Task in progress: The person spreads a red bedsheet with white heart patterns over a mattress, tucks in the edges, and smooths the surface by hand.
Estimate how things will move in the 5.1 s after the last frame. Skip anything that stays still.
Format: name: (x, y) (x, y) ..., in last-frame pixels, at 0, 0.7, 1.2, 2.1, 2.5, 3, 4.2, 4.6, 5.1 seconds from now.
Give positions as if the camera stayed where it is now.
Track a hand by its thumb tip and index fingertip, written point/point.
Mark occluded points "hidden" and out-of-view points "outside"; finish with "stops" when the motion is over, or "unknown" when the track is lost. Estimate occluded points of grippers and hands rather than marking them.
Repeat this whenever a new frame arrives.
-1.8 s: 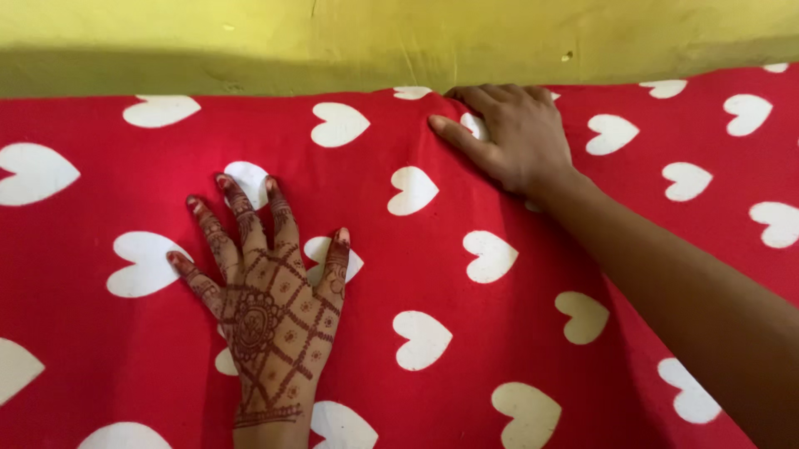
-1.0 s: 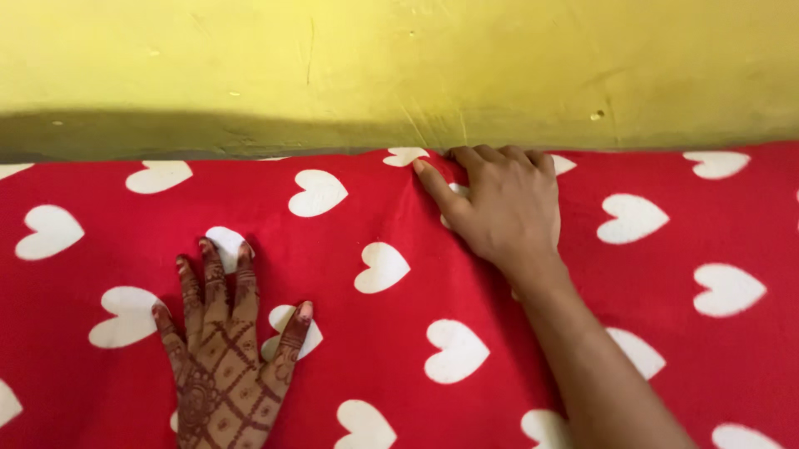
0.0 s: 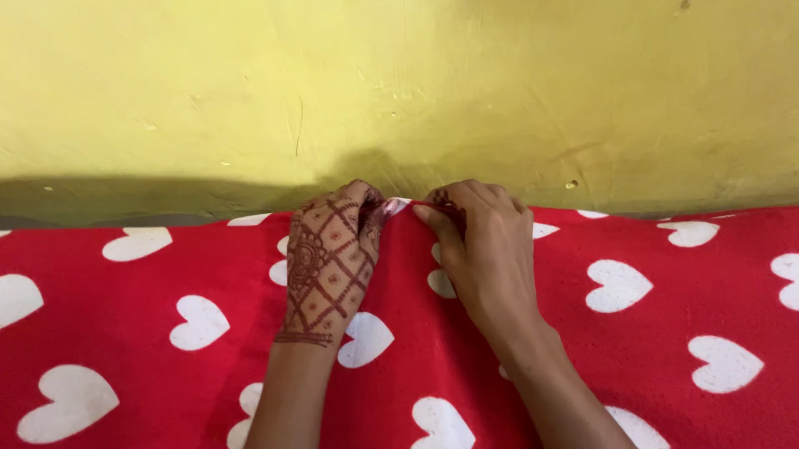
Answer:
red bedsheet with white hearts: (406, 331) (410, 324) (414, 329) (406, 347) (376, 353) (237, 379) (309, 397) (338, 410) (350, 412)
left hand: (389, 225)/(380, 199) (383, 225)/(385, 209) (408, 222)/(401, 196) (423, 249)/(402, 256) (403, 232)/(383, 214) (249, 280)/(233, 226) (432, 266)/(419, 265) (380, 245)/(371, 237) (366, 242)/(356, 220)
right hand: (422, 205)/(446, 209) (448, 225)/(453, 206) (458, 228)/(476, 211) (429, 227)/(461, 279) (425, 227)/(431, 217) (378, 256)/(392, 235) (453, 274)/(504, 312) (340, 286)/(436, 335) (387, 279)/(440, 295)

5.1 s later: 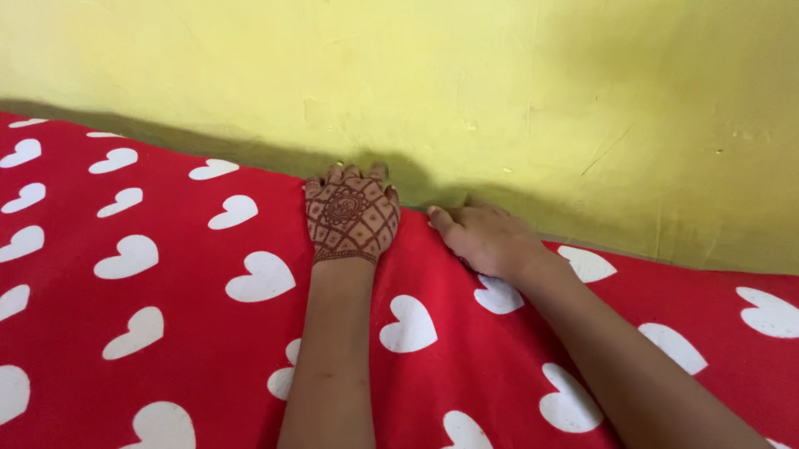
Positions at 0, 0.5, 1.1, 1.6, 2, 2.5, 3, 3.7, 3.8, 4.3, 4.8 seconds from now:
red bedsheet with white hearts: (387, 318) (349, 315) (210, 336) (90, 395) (121, 431) outside outside outside outside outside hidden
left hand: (395, 195)/(375, 181) (279, 163)/(200, 165) (302, 190)/(234, 178) (338, 342)/(277, 292) (322, 354)/(288, 288) outside outside outside outside outside unknown
right hand: (433, 214)/(449, 231) (360, 252)/(354, 220) (346, 243)/(371, 187) (346, 299)/(372, 213) (314, 336)/(304, 276) (287, 360)/(294, 279) outside/(242, 339) outside outside outside unknown

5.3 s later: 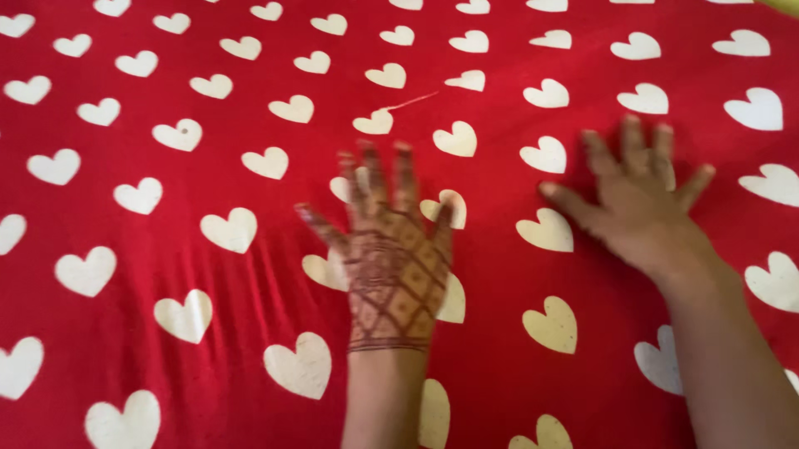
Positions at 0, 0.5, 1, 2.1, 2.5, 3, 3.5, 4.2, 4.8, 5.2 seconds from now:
red bedsheet with white hearts: (462, 224) (402, 204) (390, 190) (379, 142) (379, 140) (372, 150) (382, 118) (371, 148) (363, 152) (336, 148)
left hand: (455, 199)/(405, 138) (375, 209)/(297, 181) (520, 215)/(459, 154) (442, 200)/(368, 159) (398, 177)/(308, 141) (495, 224)/(443, 164) (464, 173)/(400, 122) (422, 181)/(342, 141) (441, 205)/(367, 168) (474, 173)/(393, 108)
right hand: (537, 197)/(567, 125) (409, 248)/(426, 177) (567, 165)/(618, 132) (525, 185)/(555, 131) (418, 290)/(414, 221) (499, 201)/(522, 148) (495, 216)/(490, 169) (435, 252)/(431, 187) (472, 218)/(486, 158) (486, 216)/(477, 152)

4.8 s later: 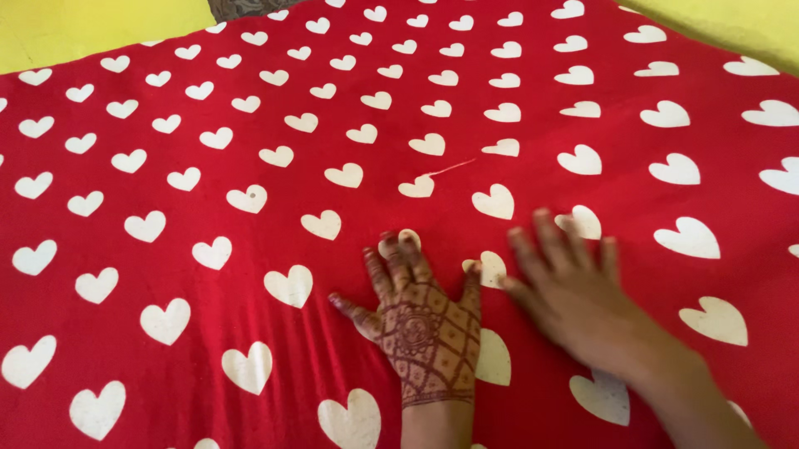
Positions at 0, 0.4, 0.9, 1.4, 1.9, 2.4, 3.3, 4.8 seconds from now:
red bedsheet with white hearts: (406, 218) (385, 218) (395, 221) (402, 225) (411, 225) (402, 221) (432, 155) (483, 185)
left hand: (478, 268)/(409, 232) (510, 242)/(437, 186) (464, 264)/(406, 231) (505, 264)/(457, 212) (421, 244)/(353, 218) (469, 264)/(412, 231) (464, 194)/(428, 159) (488, 139)/(481, 113)
right hand: (508, 280)/(519, 223) (522, 279)/(511, 219) (481, 298)/(486, 224) (571, 246)/(596, 196) (471, 324)/(458, 261) (546, 253)/(565, 205) (486, 219)/(480, 177) (495, 123)/(483, 109)

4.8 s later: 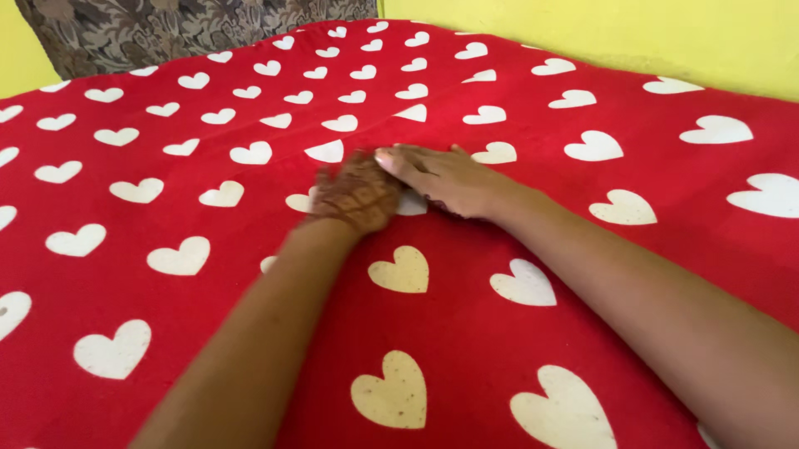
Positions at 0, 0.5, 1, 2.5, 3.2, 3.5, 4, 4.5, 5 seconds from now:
left hand: (399, 185)/(389, 156) (230, 140)/(175, 95) (383, 169)/(363, 146) (370, 148)/(341, 116) (265, 136)/(218, 110) (421, 191)/(407, 154) (288, 168)/(255, 146) (392, 198)/(391, 159) (321, 147)/(309, 99)
right hand: (394, 160)/(386, 149) (491, 86)/(525, 78) (415, 170)/(407, 142) (419, 101)/(440, 62) (458, 108)/(500, 64) (388, 158)/(381, 118) (458, 142)/(481, 120) (386, 181)/(363, 149) (429, 123)/(450, 85)

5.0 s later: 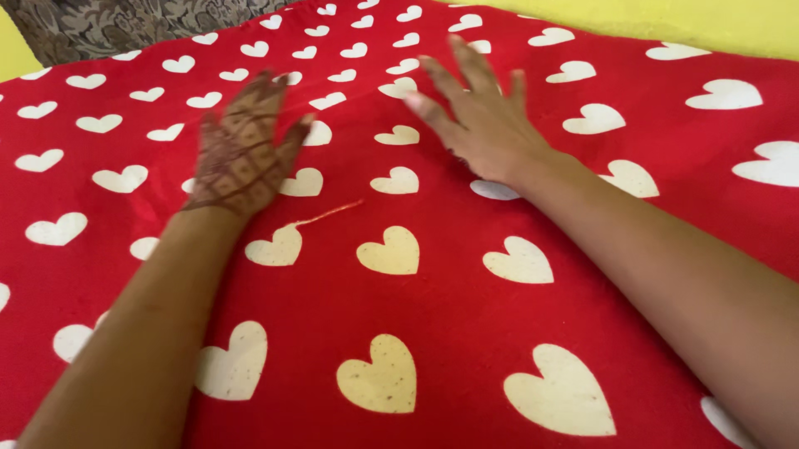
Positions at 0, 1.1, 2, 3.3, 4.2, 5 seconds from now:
red bedsheet with white hearts: (399, 224) (401, 236) (398, 241) (352, 228) (58, 298) outside
left hand: (311, 132)/(296, 81) (396, 172)/(383, 131) (356, 164)/(339, 135) (309, 166)/(281, 136) outside outside
right hand: (420, 102)/(442, 62) (411, 171)/(371, 144) (420, 157)/(428, 128) (395, 167)/(403, 131) (280, 228)/(343, 195) outside/(11, 432)

